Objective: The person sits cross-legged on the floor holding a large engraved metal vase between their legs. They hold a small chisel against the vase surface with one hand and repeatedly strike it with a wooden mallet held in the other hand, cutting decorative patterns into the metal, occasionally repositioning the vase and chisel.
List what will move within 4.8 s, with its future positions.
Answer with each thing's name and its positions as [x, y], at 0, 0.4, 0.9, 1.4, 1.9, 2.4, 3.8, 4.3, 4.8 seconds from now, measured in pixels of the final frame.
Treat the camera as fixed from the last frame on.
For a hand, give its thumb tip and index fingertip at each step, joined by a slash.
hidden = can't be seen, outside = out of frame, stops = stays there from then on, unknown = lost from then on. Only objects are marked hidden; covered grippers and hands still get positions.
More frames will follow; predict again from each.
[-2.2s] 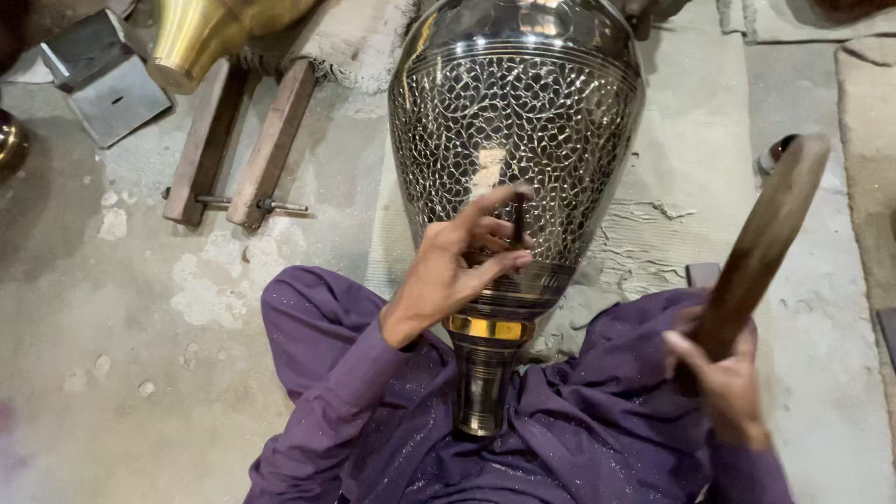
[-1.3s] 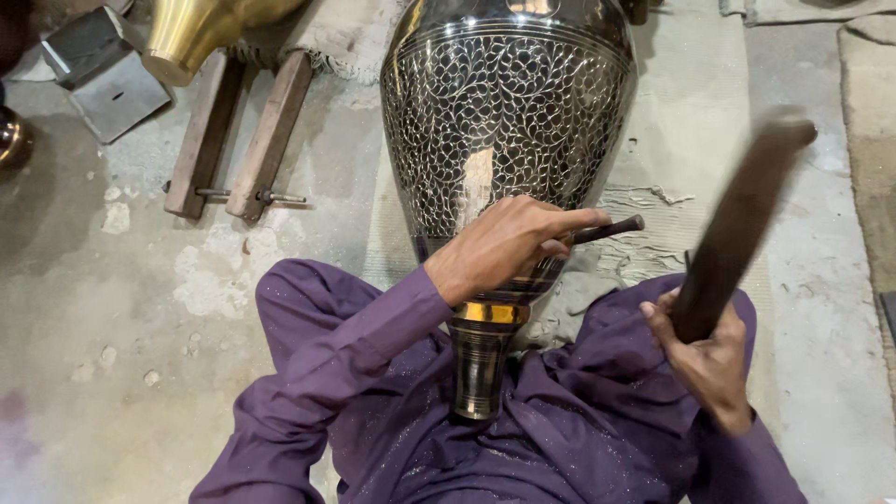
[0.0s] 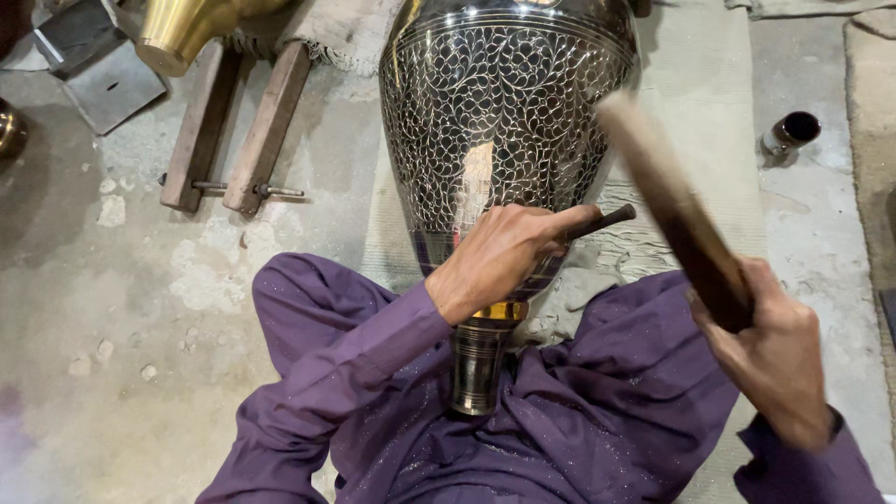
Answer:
small metal chisel: [588, 228] [581, 229] [580, 232] [576, 222] [588, 228] [581, 227] [580, 221] [575, 222] [568, 229]
flat wooden mallet stick: [678, 216] [723, 238] [741, 226] [697, 210] [786, 176] [774, 168] [708, 183] [653, 213] [670, 201]
left hand: [554, 238]/[597, 206] [548, 242]/[586, 205] [547, 251]/[583, 211] [552, 245]/[584, 197] [554, 240]/[601, 202] [554, 244]/[587, 200] [538, 241]/[584, 199] [537, 242]/[579, 196] [538, 250]/[571, 205]
right hand: [688, 298]/[714, 265] [687, 301]/[719, 254] [681, 293]/[705, 287] [693, 298]/[731, 257] [708, 292]/[747, 252] [697, 281]/[728, 240] [715, 277]/[757, 219] [708, 285]/[713, 224] [704, 287]/[721, 222]

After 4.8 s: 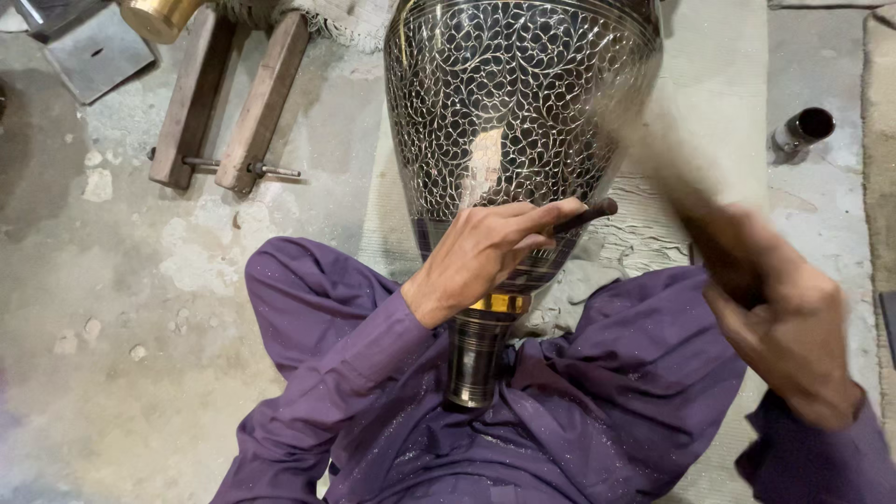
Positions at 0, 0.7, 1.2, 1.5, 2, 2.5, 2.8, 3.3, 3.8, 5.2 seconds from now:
flat wooden mallet stick: [682, 196] [769, 190] [759, 163] [759, 170] [733, 170] [694, 154] [775, 136] [717, 144] [653, 186] [674, 161]
right hand: [711, 286]/[734, 220] [728, 269]/[768, 207] [730, 256]/[786, 197] [731, 238]/[772, 175] [725, 243]/[760, 181] [719, 222]/[752, 168] [696, 245]/[725, 209] [710, 241]/[758, 184] [708, 240]/[733, 202] [699, 264]/[741, 193]

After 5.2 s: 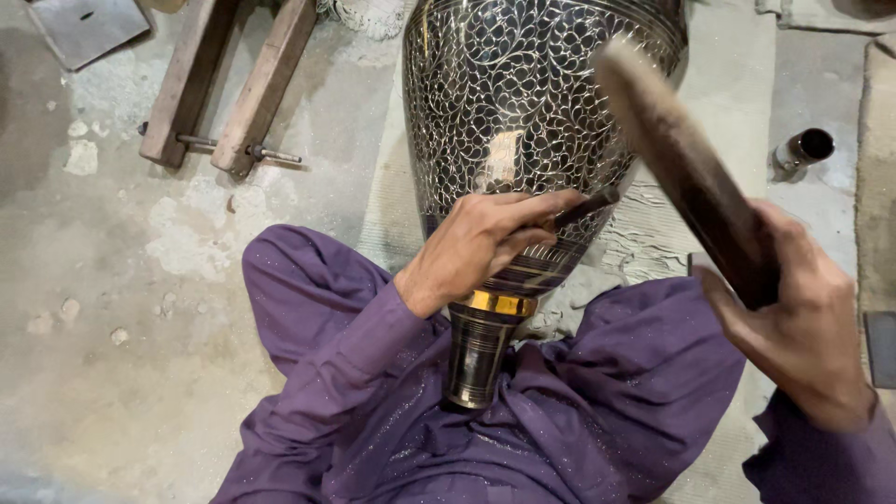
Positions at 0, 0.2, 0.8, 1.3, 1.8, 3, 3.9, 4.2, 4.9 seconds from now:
small metal chisel: [577, 213] [583, 217] [576, 218] [568, 219] [567, 223] [564, 215] [557, 220] [562, 208] [556, 214]
flat wooden mallet stick: [689, 174] [692, 172] [709, 168] [673, 165] [651, 173] [696, 158] [698, 182] [701, 120] [656, 155]
left hand: [547, 235]/[581, 191] [543, 237]/[590, 199] [544, 242]/[579, 194] [540, 241]/[566, 196] [539, 245]/[569, 204] [538, 240]/[567, 193] [535, 245]/[557, 197] [537, 235]/[567, 185] [535, 238]/[559, 194]
right hand: [705, 277]/[755, 210] [734, 265]/[769, 204] [744, 245]/[787, 193] [731, 248]/[761, 200] [730, 251]/[747, 208] [738, 255]/[784, 190] [696, 270]/[729, 216] [737, 259]/[788, 181] [727, 253]/[754, 180]

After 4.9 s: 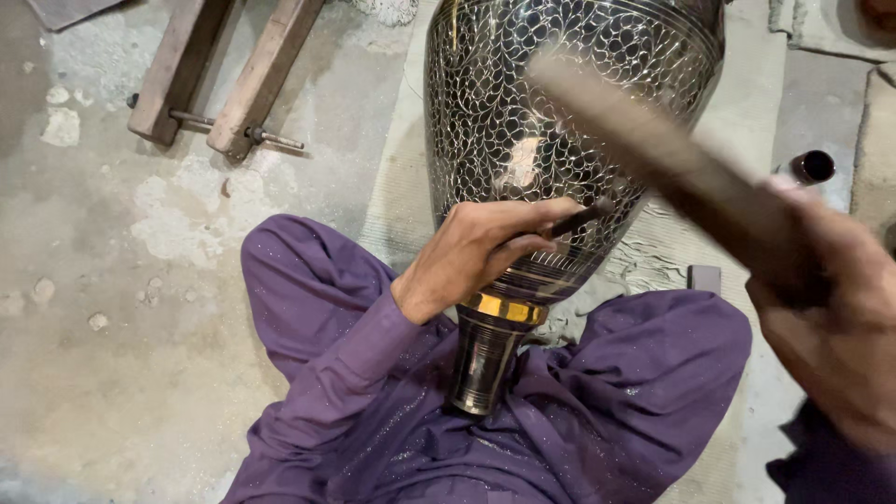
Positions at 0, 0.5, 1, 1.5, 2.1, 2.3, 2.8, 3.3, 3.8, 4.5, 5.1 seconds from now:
small metal chisel: [573, 223] [558, 230] [558, 228] [571, 219] [569, 224] [565, 220] [557, 224] [554, 224] [563, 217] [558, 217] [547, 219]
flat wooden mallet stick: [678, 171] [641, 217] [629, 209] [697, 145] [773, 150] [780, 142] [671, 155] [676, 158] [676, 156] [681, 151] [662, 161]
left hand: [548, 246]/[578, 203] [542, 247]/[563, 207] [541, 252]/[564, 204] [542, 241]/[575, 198] [537, 246]/[571, 204] [539, 243]/[564, 197] [535, 249]/[554, 201] [534, 249]/[554, 203] [538, 240]/[569, 195] [534, 240]/[558, 195] [526, 248]/[542, 199]
right hand: [739, 273]/[776, 204] [740, 289]/[729, 213] [732, 298]/[722, 217] [721, 288]/[780, 205] [736, 265]/[786, 196] [745, 242]/[795, 173] [735, 272]/[758, 178] [746, 261]/[778, 168] [756, 277]/[794, 183] [751, 255]/[789, 156] [722, 275]/[746, 166]

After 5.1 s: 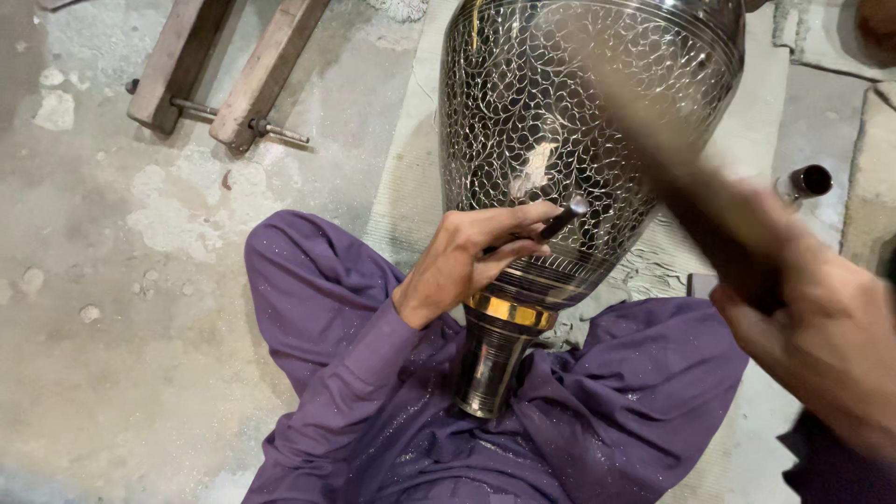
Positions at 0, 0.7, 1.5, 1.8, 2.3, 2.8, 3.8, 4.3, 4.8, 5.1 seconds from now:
large engraved black metal vase: [574, 134] [574, 134] [574, 134] [574, 134] [574, 134] [574, 134] [565, 155] [560, 162] [565, 153] [564, 152]
small metal chisel: [557, 224] [556, 214] [562, 221] [554, 219] [549, 221] [540, 224] [448, 102] [412, 54] [405, 29] [409, 37]
flat wooden mallet stick: [675, 171] [669, 182] [634, 197] [638, 183] [618, 184] [606, 182] [758, 158] [721, 178] [685, 176] [681, 179]
left hand: [535, 252]/[554, 204] [537, 239]/[556, 194] [538, 244]/[564, 205] [533, 245]/[551, 200] [528, 249]/[546, 206] [526, 251]/[538, 206] [481, 53]/[505, 72] [433, 32]/[457, 42] outside outside
right hand: [730, 285]/[760, 179] [744, 270]/[766, 179] [749, 277]/[725, 192] [747, 264]/[743, 174] [738, 255]/[722, 167] [739, 254]/[714, 177] [699, 240]/[703, 192] [678, 223]/[667, 207] [651, 185]/[653, 192] [640, 197]/[639, 189]

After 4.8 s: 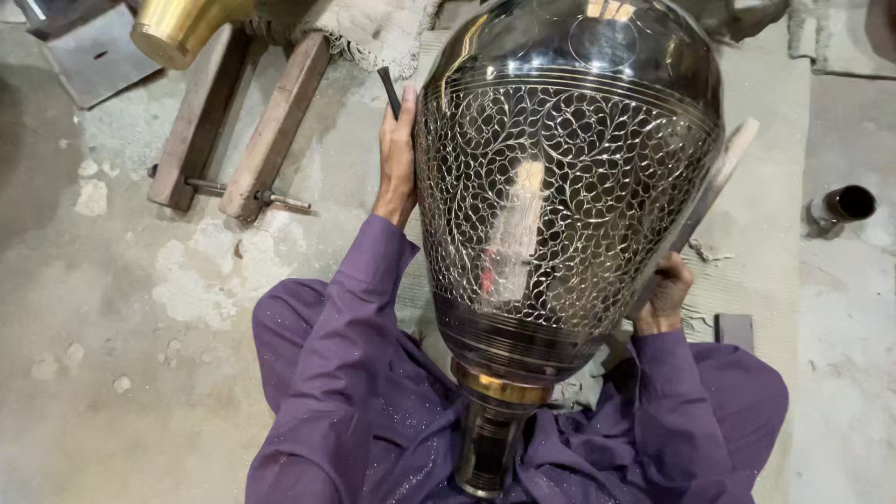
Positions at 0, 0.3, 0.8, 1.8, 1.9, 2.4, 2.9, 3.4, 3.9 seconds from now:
small metal chisel: [391, 95] [394, 104] [397, 230] [626, 298] [630, 293] [640, 306] [634, 304] [628, 307] [623, 302]
flat wooden mallet stick: [699, 213] [696, 216] [766, 373] [758, 288] [745, 279] [841, 280] [773, 288] [726, 280] [714, 277]
left hand: [414, 60]/[430, 56] [417, 53]/[432, 51] [400, 221]/[411, 209] [592, 314]/[645, 278] [590, 312]/[641, 277] [604, 312]/[655, 287] [593, 311]/[646, 285] [582, 318]/[636, 284] [582, 316]/[625, 282]
right hand: [663, 223]/[665, 231] [651, 236]/[650, 227] [664, 403]/[681, 375] [670, 383]/[717, 350] [660, 379]/[688, 354] [712, 381]/[745, 367] [723, 384]/[765, 371] [727, 384]/[764, 367] [734, 388]/[770, 373]

